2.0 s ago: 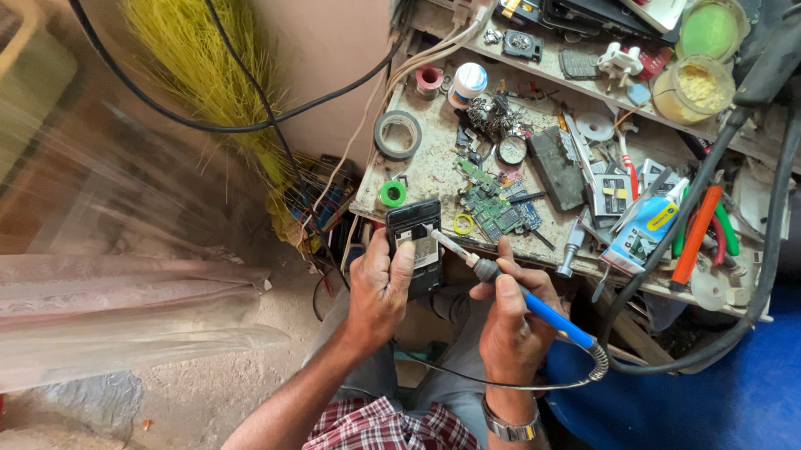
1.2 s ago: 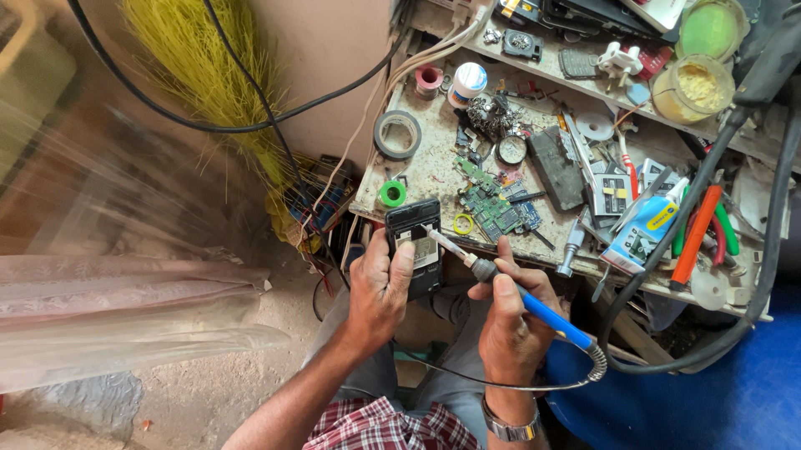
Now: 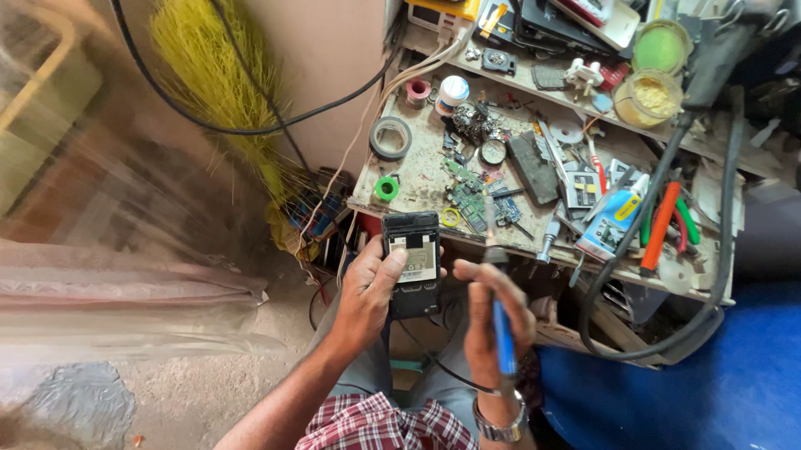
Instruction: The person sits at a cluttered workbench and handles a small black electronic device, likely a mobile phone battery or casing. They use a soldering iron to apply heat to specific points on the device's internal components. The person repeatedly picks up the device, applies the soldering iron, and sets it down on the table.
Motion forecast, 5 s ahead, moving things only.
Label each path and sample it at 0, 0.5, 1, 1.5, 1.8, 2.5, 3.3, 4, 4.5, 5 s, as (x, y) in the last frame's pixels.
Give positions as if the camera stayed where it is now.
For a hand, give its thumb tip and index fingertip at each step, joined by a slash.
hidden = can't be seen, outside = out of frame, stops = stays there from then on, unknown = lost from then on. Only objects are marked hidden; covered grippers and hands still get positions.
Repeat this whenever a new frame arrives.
blue-handled soldering iron: (498, 285) (470, 309) (469, 319) (468, 323) (464, 314) (454, 304) (479, 295) (554, 304) (573, 274) (539, 264)
black mobile phone: (412, 264) (411, 291) (410, 300) (409, 304) (409, 300) (409, 302) (425, 285) (468, 205) (482, 193) (477, 192)
beige phone battery with black end: (414, 259) (412, 290) (410, 300) (409, 305) (409, 300) (426, 292) (443, 284) (511, 271) (530, 243) (490, 241)
left hand: (398, 251)/(417, 240) (400, 282)/(412, 264) (395, 295)/(409, 277) (394, 300)/(408, 278) (398, 302)/(410, 269) (425, 326)/(408, 245) (446, 319)/(428, 245) (473, 187)/(461, 148) (488, 180)/(484, 145) (485, 244)/(488, 224)
right hand: (472, 289)/(486, 269) (427, 316)/(449, 295) (423, 327)/(447, 309) (422, 330)/(447, 314) (422, 325)/(443, 302) (416, 331)/(441, 290) (445, 312)/(469, 281) (508, 292)/(550, 291) (529, 264)/(567, 264) (509, 266)/(534, 255)

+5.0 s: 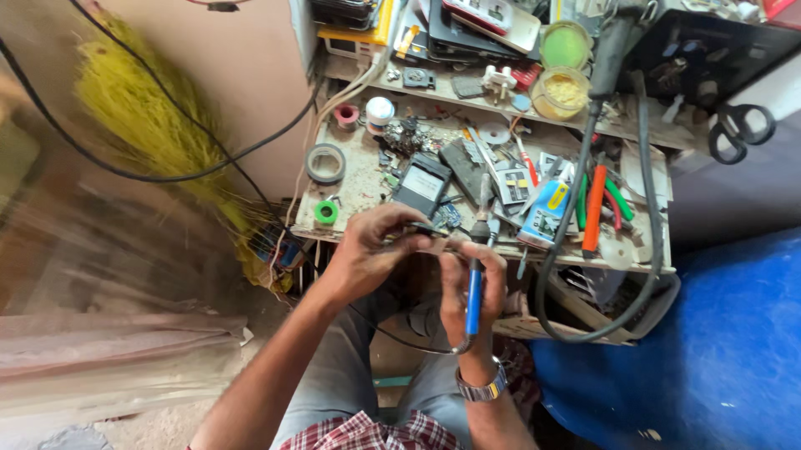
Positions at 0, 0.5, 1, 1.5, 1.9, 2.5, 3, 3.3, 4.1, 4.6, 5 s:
blue-handled soldering iron: (478, 252) (467, 257) (463, 258) (460, 259) (459, 258) (457, 258) (457, 258) (457, 258) (457, 259) (464, 258) (458, 275)
beige phone battery with black end: (428, 238) (359, 241) (358, 240) (358, 240) (358, 241) (358, 241) (359, 240) (359, 240) (358, 241) (358, 241) (362, 258)
left hand: (424, 242)/(423, 222) (355, 247)/(355, 234) (349, 246)/(354, 236) (350, 245)/(355, 234) (351, 245)/(356, 235) (352, 245)/(356, 235) (351, 245)/(356, 235) (348, 246)/(357, 235) (351, 245)/(356, 235) (351, 247)/(355, 236) (360, 260)/(360, 249)
right hand: (451, 259)/(472, 244) (473, 254)/(466, 243) (466, 250)/(462, 248) (463, 252)/(458, 246) (462, 251)/(459, 247) (460, 251)/(456, 247) (461, 251)/(457, 246) (459, 251)/(455, 248) (460, 251)/(456, 247) (470, 252)/(464, 246) (449, 298)/(460, 259)

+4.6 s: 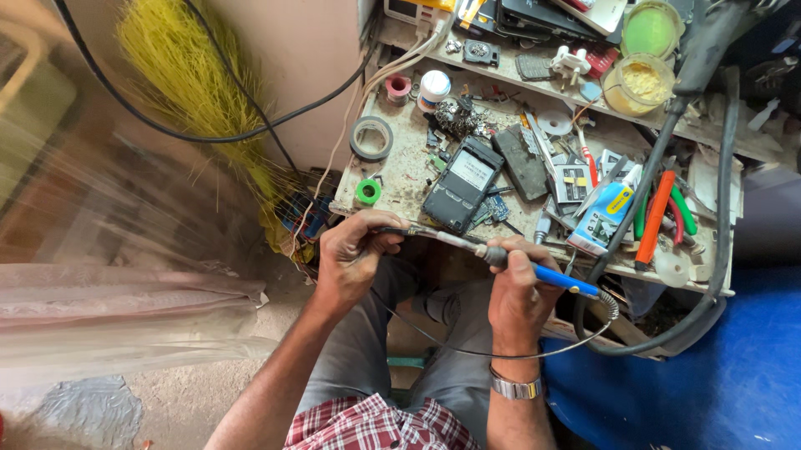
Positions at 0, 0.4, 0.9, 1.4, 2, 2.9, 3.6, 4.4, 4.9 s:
blue-handled soldering iron: (508, 261) (510, 280) (452, 297) (476, 314) (484, 305) (508, 295) (469, 284) (510, 267) (486, 259)
beige phone battery with black end: (398, 231) (402, 250) (404, 274) (406, 287) (405, 293) (399, 255) (411, 268) (389, 253) (390, 240)
left hand: (389, 236)/(396, 226) (400, 251)/(401, 241) (405, 274)/(408, 264) (405, 288)/(407, 275) (405, 297)/(406, 284) (388, 263)/(394, 253) (405, 267)/(418, 239) (398, 243)/(406, 230) (396, 234)/(406, 232)
right hand: (517, 255)/(509, 248) (498, 304)/(513, 264) (423, 294)/(425, 302) (425, 309)/(445, 321) (428, 305)/(463, 303) (507, 317)/(522, 269) (430, 295)/(456, 273) (517, 268)/(508, 247) (476, 252)/(478, 244)

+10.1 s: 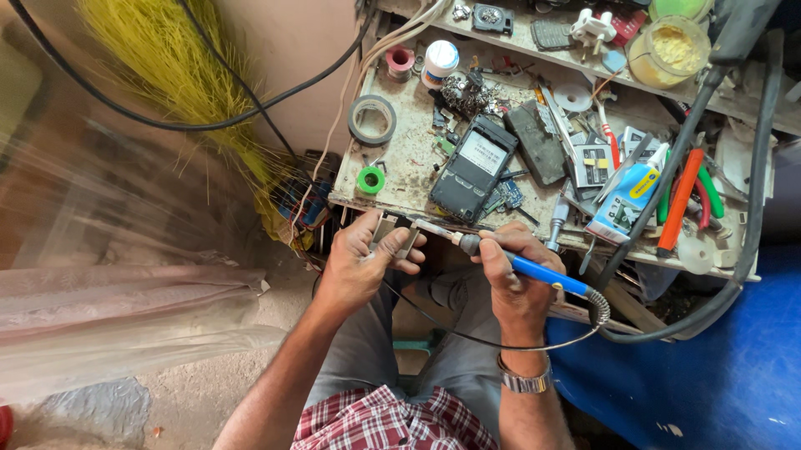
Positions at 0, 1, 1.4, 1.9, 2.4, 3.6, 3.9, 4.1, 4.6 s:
blue-handled soldering iron: (496, 255) (493, 257) (494, 256) (518, 254) (521, 256) (511, 258) stops
beige phone battery with black end: (394, 236) (395, 237) (396, 238) (389, 252) (391, 245) stops
left hand: (402, 231)/(412, 227) (403, 232)/(411, 228) (404, 233)/(412, 229) (398, 252)/(400, 243) (397, 241)/(407, 225) stops
right hand: (485, 244)/(485, 239) (483, 245)/(484, 240) (485, 246)/(483, 238) (515, 248)/(508, 241) (519, 246)/(511, 249) (509, 250)/(505, 251) stops

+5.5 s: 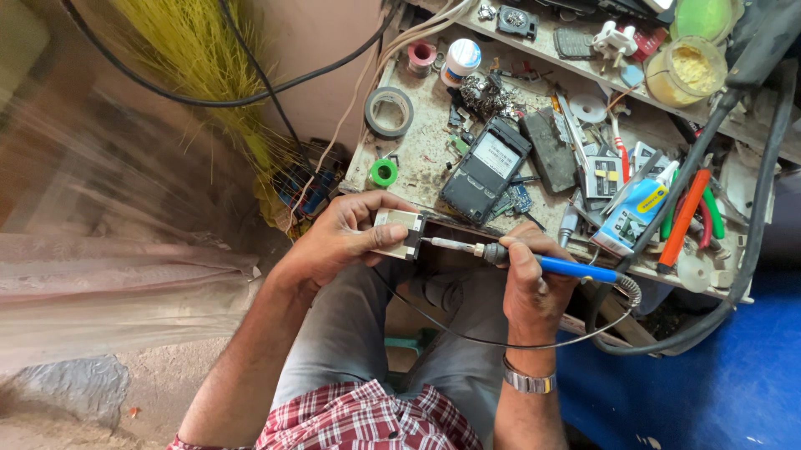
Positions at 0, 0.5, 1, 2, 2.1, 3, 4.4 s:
blue-handled soldering iron: (514, 257) (516, 260) (515, 258) (481, 287) (477, 291) (509, 299) (482, 309)
beige phone battery with black end: (397, 234) (397, 233) (396, 233) (401, 272) (400, 279) (380, 288) (408, 299)
left hand: (402, 230)/(414, 216) (403, 230)/(414, 216) (402, 230)/(413, 216) (411, 275)/(409, 247) (411, 283)/(406, 252) (386, 289)/(390, 259) (415, 300)/(414, 270)
right hand: (515, 248)/(509, 250) (515, 250)/(509, 252) (514, 249)/(509, 250) (435, 291)/(461, 276) (425, 293)/(454, 280) (469, 304)/(497, 285) (441, 309)/(467, 312)

